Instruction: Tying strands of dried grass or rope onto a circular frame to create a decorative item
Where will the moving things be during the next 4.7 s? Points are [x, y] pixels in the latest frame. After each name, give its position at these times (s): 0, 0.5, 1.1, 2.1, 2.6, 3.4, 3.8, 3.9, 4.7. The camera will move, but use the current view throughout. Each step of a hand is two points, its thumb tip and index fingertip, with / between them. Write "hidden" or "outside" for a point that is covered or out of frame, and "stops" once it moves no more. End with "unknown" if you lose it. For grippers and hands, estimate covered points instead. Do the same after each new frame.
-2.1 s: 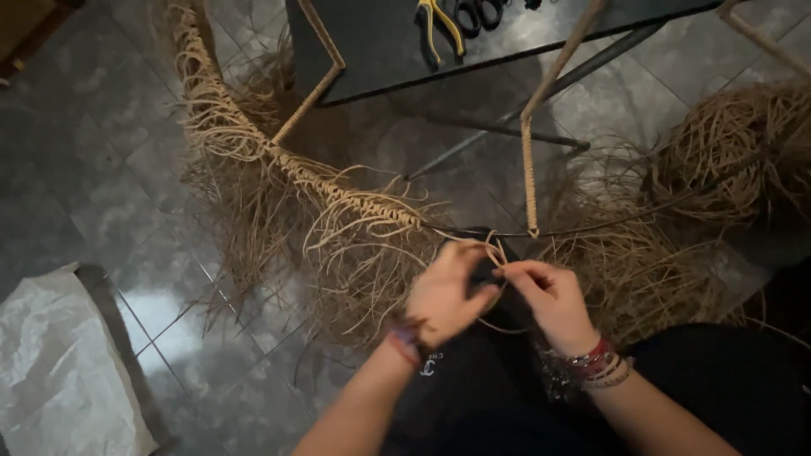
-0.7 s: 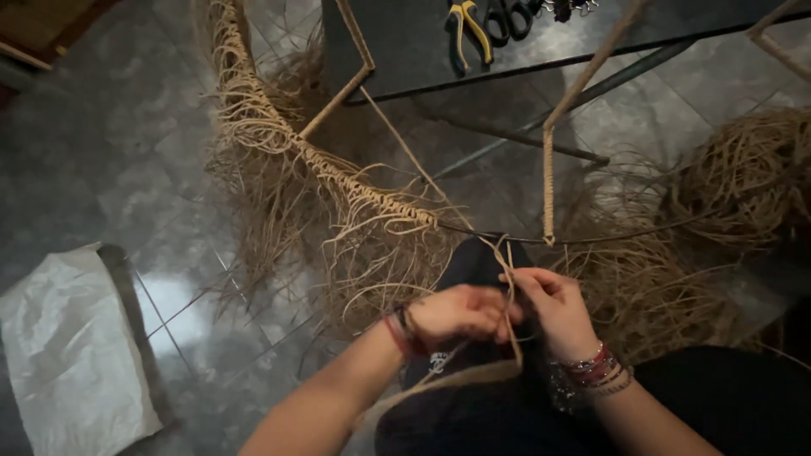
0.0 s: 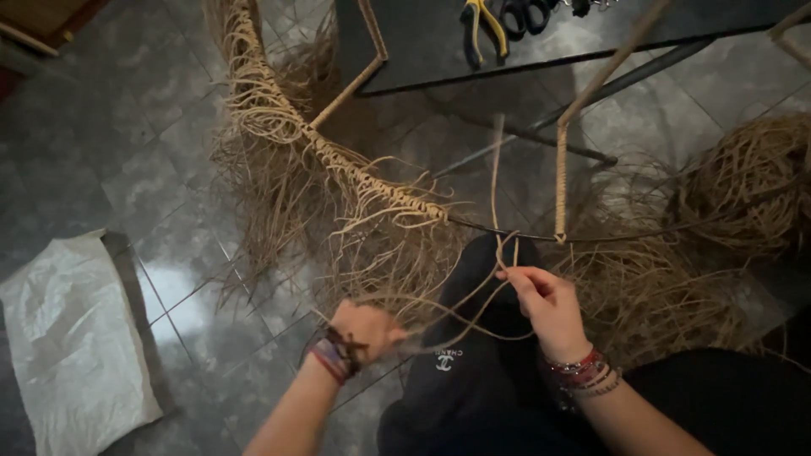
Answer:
tan rope strand: [499, 274] [500, 272] [496, 274] [504, 259] [494, 266] [431, 241] hidden hidden hidden
left hand: [414, 326]/[393, 326] [393, 311]/[389, 317] [448, 288]/[449, 247] [493, 199]/[496, 200] [474, 274]/[486, 261] [416, 270]/[421, 253] [522, 315]/[522, 318] [631, 353]/[636, 353] [751, 350]/[746, 360]
right hand: [511, 273]/[499, 274] [512, 274]/[499, 275] [507, 273]/[490, 281] [516, 292]/[514, 300] [492, 321]/[481, 327] [450, 228]/[452, 222] [535, 301]/[526, 265] [612, 349]/[609, 309] [790, 358]/[776, 348]

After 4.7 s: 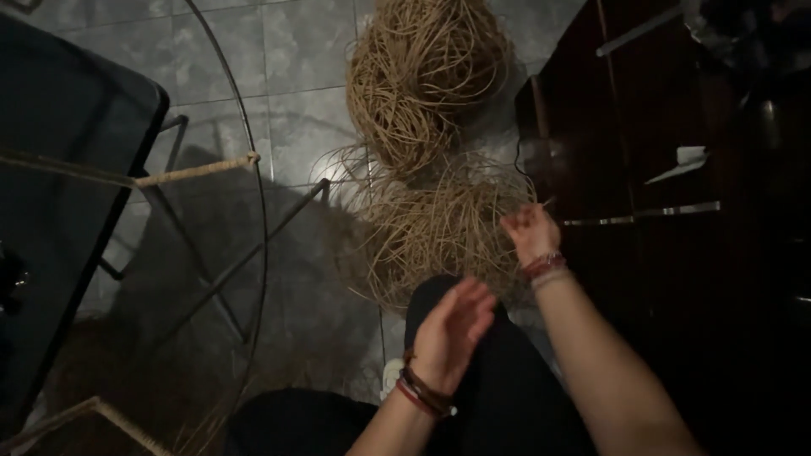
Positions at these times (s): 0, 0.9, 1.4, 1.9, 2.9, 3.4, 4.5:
tan rope strand: [526, 215] [437, 374] [467, 295] [462, 349] [409, 384] [421, 341] [395, 427]
left hand: [459, 290]/[478, 284] [433, 371]/[424, 347] [363, 418]/[385, 373] [384, 418]/[395, 400] [379, 363]/[408, 337] [410, 438]/[412, 419] outside/[396, 439]
right hand: [538, 205]/[525, 210] [422, 311]/[411, 301] [454, 297]/[444, 318] [475, 269]/[451, 271] [420, 372]/[408, 386] [396, 344]/[383, 368] [379, 383]/[363, 401]

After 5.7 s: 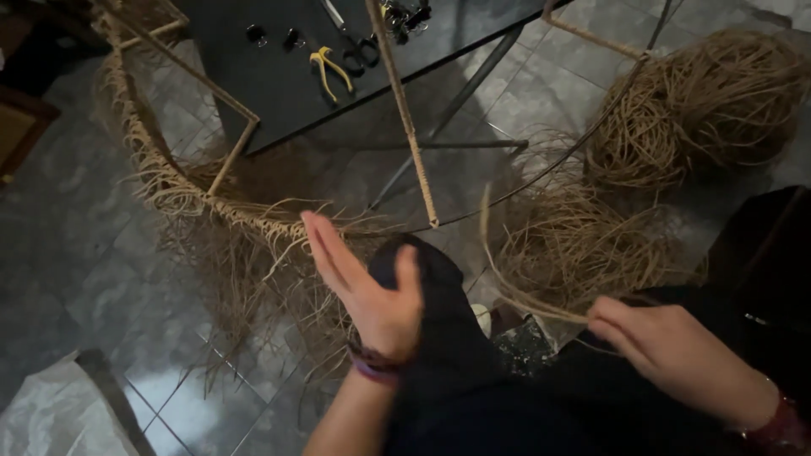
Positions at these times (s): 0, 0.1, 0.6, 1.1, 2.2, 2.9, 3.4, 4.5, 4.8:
tan rope strand: [545, 308] [544, 330] [460, 279] [439, 299] [445, 318] [434, 321] [421, 251] [443, 254] [437, 254]
left hand: [418, 254]/[351, 217] [502, 311]/[465, 245] [366, 320]/[347, 315] [351, 334]/[343, 340] [426, 336]/[419, 339] [393, 327]/[395, 292] [422, 264]/[400, 226] [434, 254]/[433, 259] [434, 234]/[422, 224]
right hand: [589, 331]/[595, 339] [572, 347]/[571, 337] [593, 310]/[605, 312] [549, 301]/[569, 303] [486, 319]/[485, 318] [478, 312]/[473, 311] [416, 221]/[422, 219] [448, 285]/[450, 272] [449, 266]/[446, 257]

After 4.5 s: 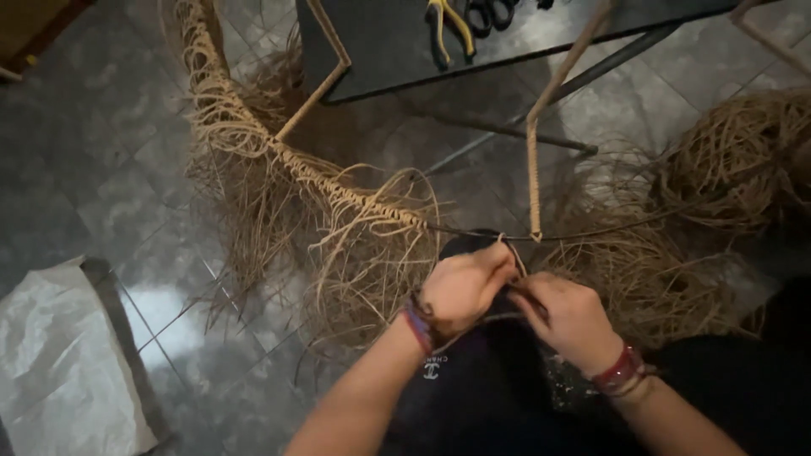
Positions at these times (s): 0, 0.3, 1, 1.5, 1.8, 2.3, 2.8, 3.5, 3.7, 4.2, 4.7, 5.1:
tan rope strand: [517, 266] [512, 265] [505, 270] [515, 289] [514, 291] [495, 285] [486, 273] [484, 283] [473, 283] [473, 261] [459, 243] [448, 238]
left hand: [512, 266]/[506, 270] [514, 243]/[502, 228] [477, 311]/[469, 285] [498, 376]/[512, 346] [496, 401]/[490, 419] [502, 318]/[492, 313] [483, 309]/[488, 304] [412, 361]/[389, 377] [436, 306]/[437, 297] [449, 234]/[469, 237] [424, 176]/[442, 184] [393, 155]/[413, 162]
right hand: [512, 300]/[516, 286] [520, 281]/[519, 270] [519, 279]/[512, 278] [530, 279]/[515, 284] [528, 275]/[511, 282] [507, 278]/[494, 284] [503, 274]/[492, 276] [495, 278]/[481, 279] [490, 280]/[473, 287] [500, 282]/[499, 282] [494, 300]/[492, 305] [496, 304]/[494, 311]

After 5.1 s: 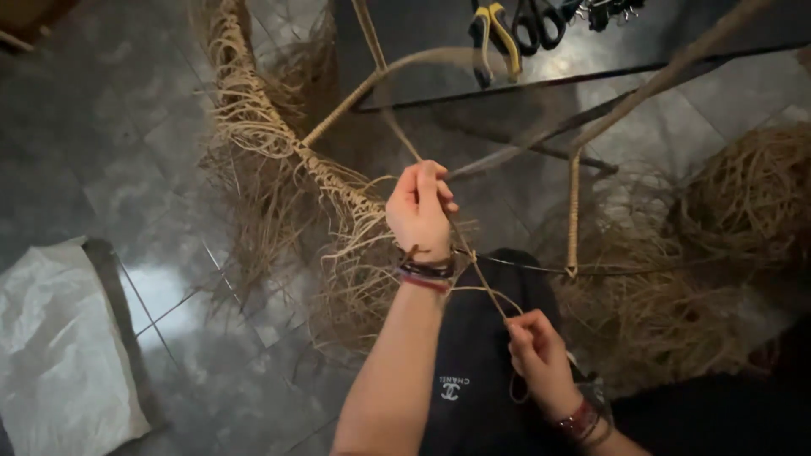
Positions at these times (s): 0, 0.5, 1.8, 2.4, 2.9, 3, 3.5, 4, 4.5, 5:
tan rope strand: [476, 263] [462, 295] hidden hidden hidden hidden [477, 361] stops
tan rope strand: hidden hidden hidden [764, 352] [783, 335] [756, 383] [720, 402] [663, 400] [685, 433] [675, 350]
left hand: [427, 173]/[447, 183] [418, 307]/[434, 326] [759, 367]/[772, 346] [745, 357]/[738, 370] [808, 327]/outside [798, 383]/[783, 410] [709, 363]/[708, 371] [701, 378]/[695, 385] [670, 411]/[670, 427] [699, 356]/[704, 371]
right hand: [514, 330]/[511, 337] [471, 346]/[474, 341] [762, 389]/[757, 363] [759, 353]/[735, 355] outside outside/[778, 391] [641, 443]/outside [613, 418]/[607, 429] [675, 350]/[613, 348] [705, 423]/[694, 419]

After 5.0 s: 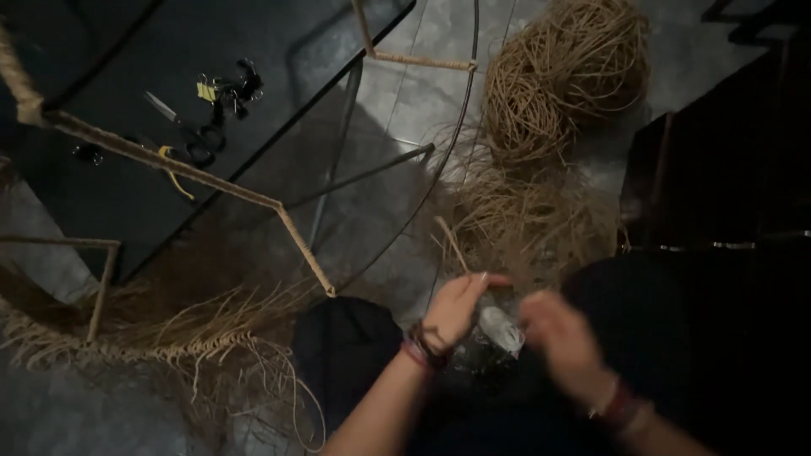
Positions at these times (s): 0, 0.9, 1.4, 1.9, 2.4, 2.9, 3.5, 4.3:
tan rope strand: [475, 279] [492, 297] [480, 315] [505, 316] [503, 287] [473, 307] [459, 322] [396, 351]
left hand: [479, 275]/[499, 280] [478, 312]/[496, 327] [488, 274]/[515, 281] [481, 343]/[486, 338] [443, 293]/[480, 289] [471, 324]/[523, 317] [398, 360]/[427, 348] [326, 422]/[285, 379]
right hand: [532, 314]/[523, 316] [539, 299]/[509, 284] [487, 363]/[488, 370] [537, 235]/[509, 230] [512, 300]/[508, 322] [500, 335]/[484, 325] [525, 331]/[535, 339] [471, 328]/[487, 324]

